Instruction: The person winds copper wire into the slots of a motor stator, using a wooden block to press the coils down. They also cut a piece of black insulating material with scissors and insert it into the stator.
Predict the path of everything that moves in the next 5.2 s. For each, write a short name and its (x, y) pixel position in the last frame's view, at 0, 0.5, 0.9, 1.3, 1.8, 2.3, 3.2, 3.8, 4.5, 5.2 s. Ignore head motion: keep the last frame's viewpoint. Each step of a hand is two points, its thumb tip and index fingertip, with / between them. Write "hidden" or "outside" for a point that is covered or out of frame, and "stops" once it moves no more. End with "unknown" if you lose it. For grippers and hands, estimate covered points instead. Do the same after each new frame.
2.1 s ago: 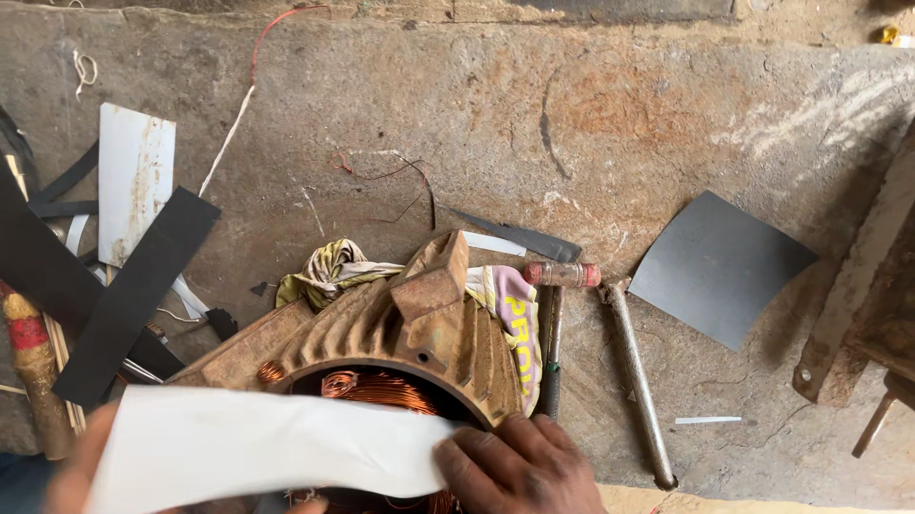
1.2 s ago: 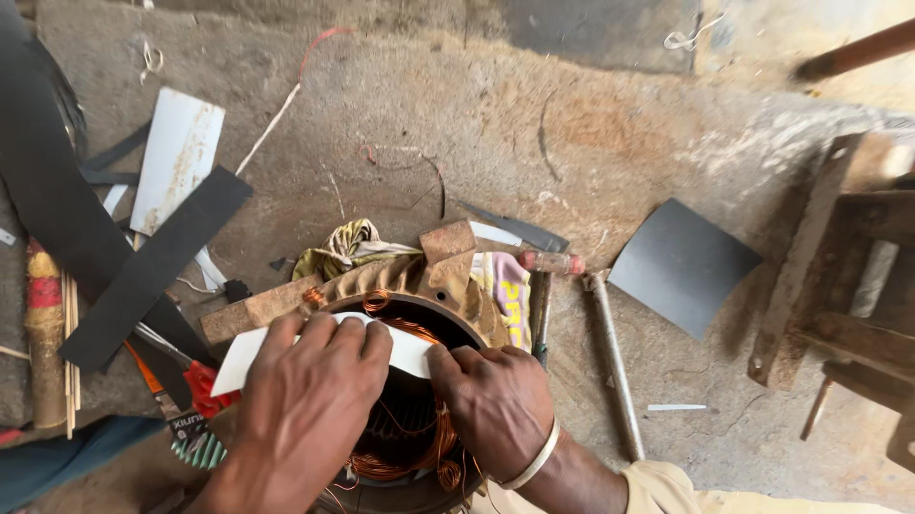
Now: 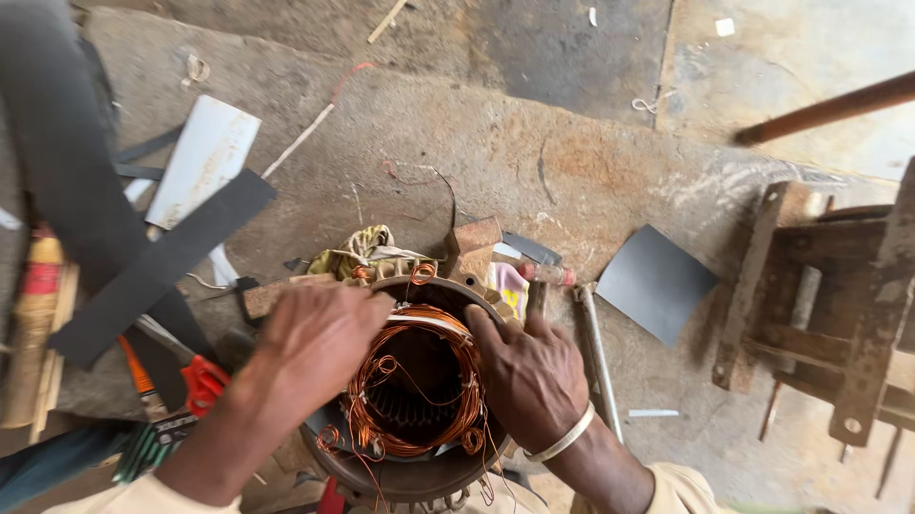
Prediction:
white insulation paper strip: (415, 318) (489, 296) (404, 366) (435, 354) (444, 360) (412, 338) (378, 348) (393, 333) hidden hidden
left hand: (355, 317)/(356, 322) (435, 297)/(446, 269) (370, 387)/(391, 314) (413, 417)/(417, 348) (408, 396)/(410, 347) (419, 367)/(431, 322) (321, 372)/(337, 334) (341, 356)/(345, 356) (437, 322)/(428, 325) (436, 330)/(435, 321)
right hand: (483, 344)/(476, 318) (506, 348)/(510, 308) (469, 357)/(458, 330) (494, 351)/(469, 320) (507, 375)/(495, 339) (484, 385)/(480, 353) (443, 368)/(435, 319) (442, 340)/(427, 311) (437, 316)/(409, 304) (463, 314)/(436, 297)

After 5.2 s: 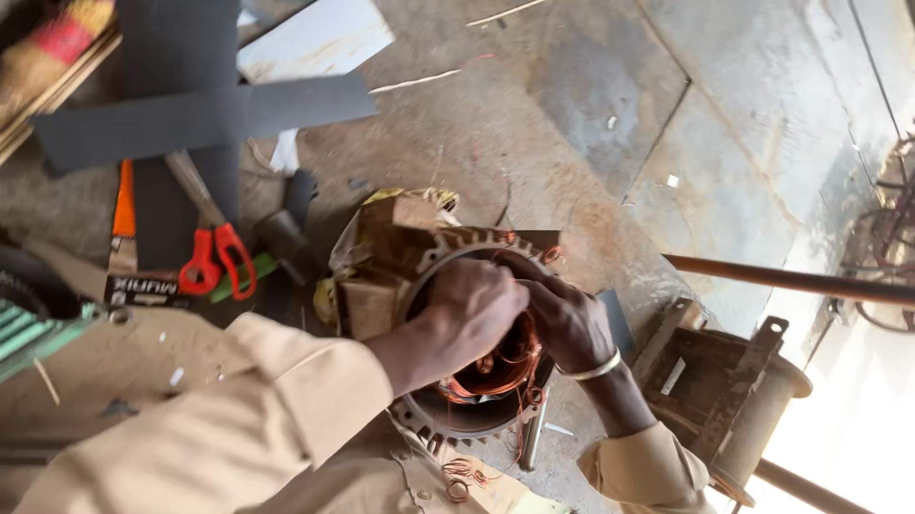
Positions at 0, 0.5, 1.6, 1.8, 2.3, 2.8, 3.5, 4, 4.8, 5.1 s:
left hand: (464, 304)/(467, 297) (449, 305)/(444, 298) (447, 262)/(447, 255) (433, 226)/(439, 222) (484, 245)/(456, 230) (494, 310)/(522, 214) (484, 289)/(524, 210) (479, 293)/(521, 207) (463, 267)/(450, 266) (420, 240)/(418, 249)
right hand: (517, 301)/(505, 278) (524, 303)/(523, 282) (504, 279)/(511, 267) (497, 288)/(495, 278) (504, 281)/(514, 265) (509, 250)/(488, 234) (474, 260)/(479, 227) (468, 259)/(472, 234) (494, 268)/(514, 272) (483, 270)/(493, 264)

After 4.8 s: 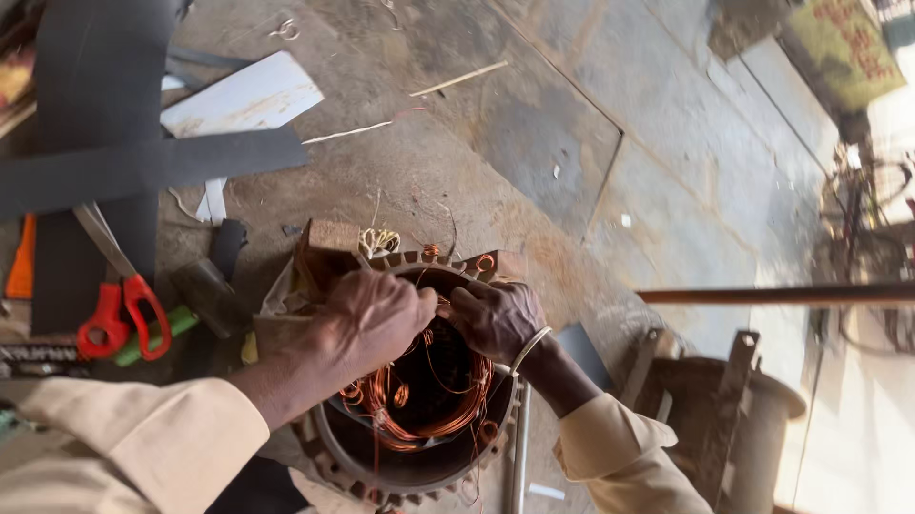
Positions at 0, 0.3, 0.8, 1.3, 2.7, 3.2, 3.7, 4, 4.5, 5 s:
narrow black insulation strip: (143, 168) (143, 168) (143, 168) (143, 168) (149, 174) (211, 143) (107, 183) (131, 208) (32, 198) (42, 210)
red-handled scissors: (123, 296) (123, 296) (123, 296) (123, 296) (123, 296) (123, 296) (150, 290) (153, 289) (186, 390) (152, 338)
left hand: (407, 304)/(394, 306) (356, 278)/(353, 286) (401, 300)/(385, 306) (422, 348)/(411, 312) (125, 181)/(132, 163) (121, 150)/(115, 113) (185, 189)/(172, 118) (180, 192)/(179, 157) (129, 158)/(144, 139) (113, 171)/(100, 133)
right hand: (442, 304)/(464, 307) (428, 305)/(438, 298) (439, 311)/(452, 310) (472, 294)/(470, 284) outside (145, 430)/(155, 391) (131, 315)/(150, 269) (132, 306)/(163, 264) (173, 423)/(195, 385) (131, 371)/(157, 327)

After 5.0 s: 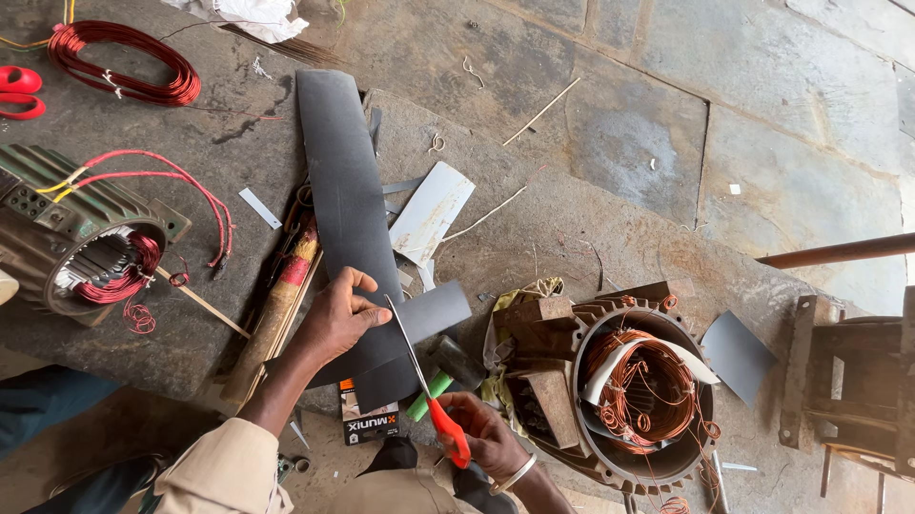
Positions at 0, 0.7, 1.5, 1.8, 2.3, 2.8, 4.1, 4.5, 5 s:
narrow black insulation strip: (369, 340) (395, 376) (564, 311) (543, 321) (554, 337) (566, 337) (584, 304) (587, 310) hidden
red-handled scissors: (433, 404) (368, 389) stops
small black insulation offcut: (436, 308) (460, 309) stops
left hand: (400, 304)/(378, 279) (392, 332)/(386, 322) (545, 339)/(545, 338) (532, 353)/(535, 349) (534, 347)/(531, 360) (543, 345)/(541, 354) (567, 342)/(558, 345) (586, 332)/(573, 337) (622, 349)/(611, 353)
right hand: (439, 431)/(428, 395) (434, 446)/(448, 378) (615, 322)/(584, 318) (597, 346)/(587, 330) (601, 334)/(597, 329) (602, 342)/(619, 338) (614, 334)/(598, 328) (616, 336)/(610, 330) (645, 334)/(637, 328)

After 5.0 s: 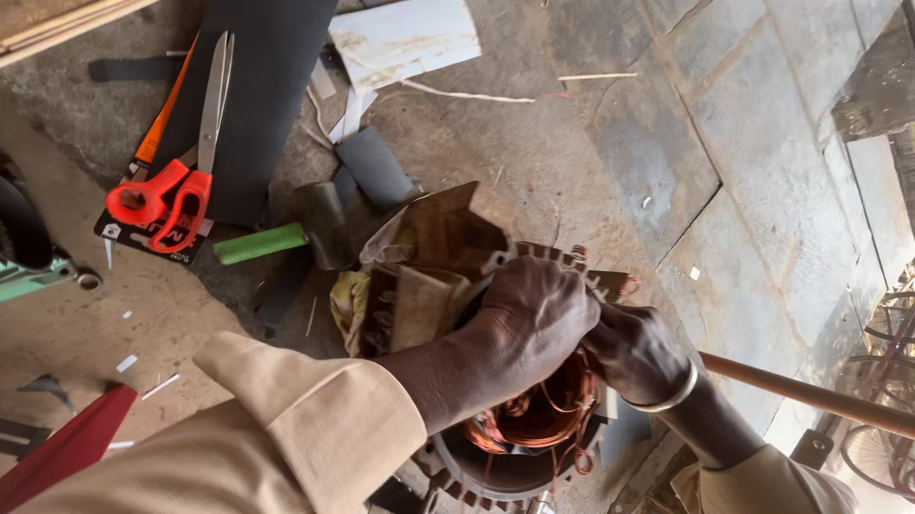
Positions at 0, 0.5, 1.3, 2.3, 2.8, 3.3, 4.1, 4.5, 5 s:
white insulation paper strip: hidden hidden (535, 306) (522, 303) (516, 302) (524, 308) (538, 316) (534, 312) (529, 307)
narrow black insulation strip: hidden hidden (520, 290) (504, 279) (497, 273) hidden hidden hidden (520, 299)
left hand: (539, 324)/(524, 322) (477, 271)/(481, 271) (484, 290)/(496, 278) (529, 293)/(513, 288) (473, 275)/(465, 274) (474, 277)/(479, 275) (525, 278)/(518, 283) (530, 288)/(520, 289) (466, 309)/(459, 314)
right hand: (566, 331)/(563, 320) (507, 282)/(498, 270) (549, 335)/(553, 323) (525, 321)/(534, 323) (510, 285)/(496, 256) (505, 272)/(499, 263) (536, 337)/(552, 330) (540, 333)/(544, 317) (561, 337)/(561, 319)

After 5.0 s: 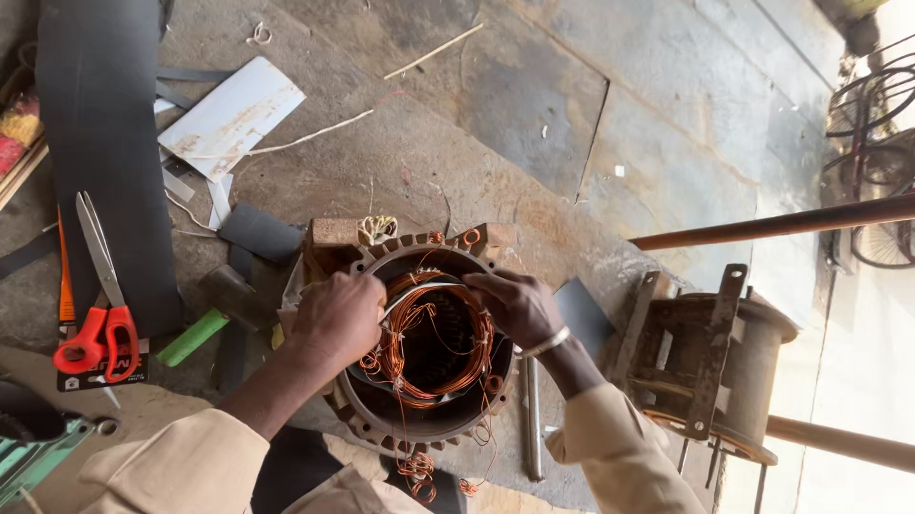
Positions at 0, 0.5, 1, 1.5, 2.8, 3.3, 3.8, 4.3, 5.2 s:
white insulation paper strip: (426, 286) (428, 285) (431, 284) (433, 283) hidden (439, 287) (444, 285) (451, 294) (438, 294)
narrow black insulation strip: (426, 280) hidden hidden hidden hidden hidden (445, 279) hidden hidden
left hand: (387, 309)/(383, 316) (351, 289)/(350, 298) (365, 278)/(363, 284) (426, 265)/(426, 272) (477, 328)/(464, 285) (451, 267)/(435, 223) (434, 274)/(432, 267) (441, 267)/(439, 268) (413, 273)/(417, 273)
right hand: (474, 294)/(467, 280) (408, 272)/(395, 263) (399, 254)/(374, 249) (465, 293)/(463, 288) (389, 255)/(404, 268) (444, 296)/(440, 268) (469, 321)/(472, 321) (480, 336)/(494, 314) (464, 320)/(476, 333)

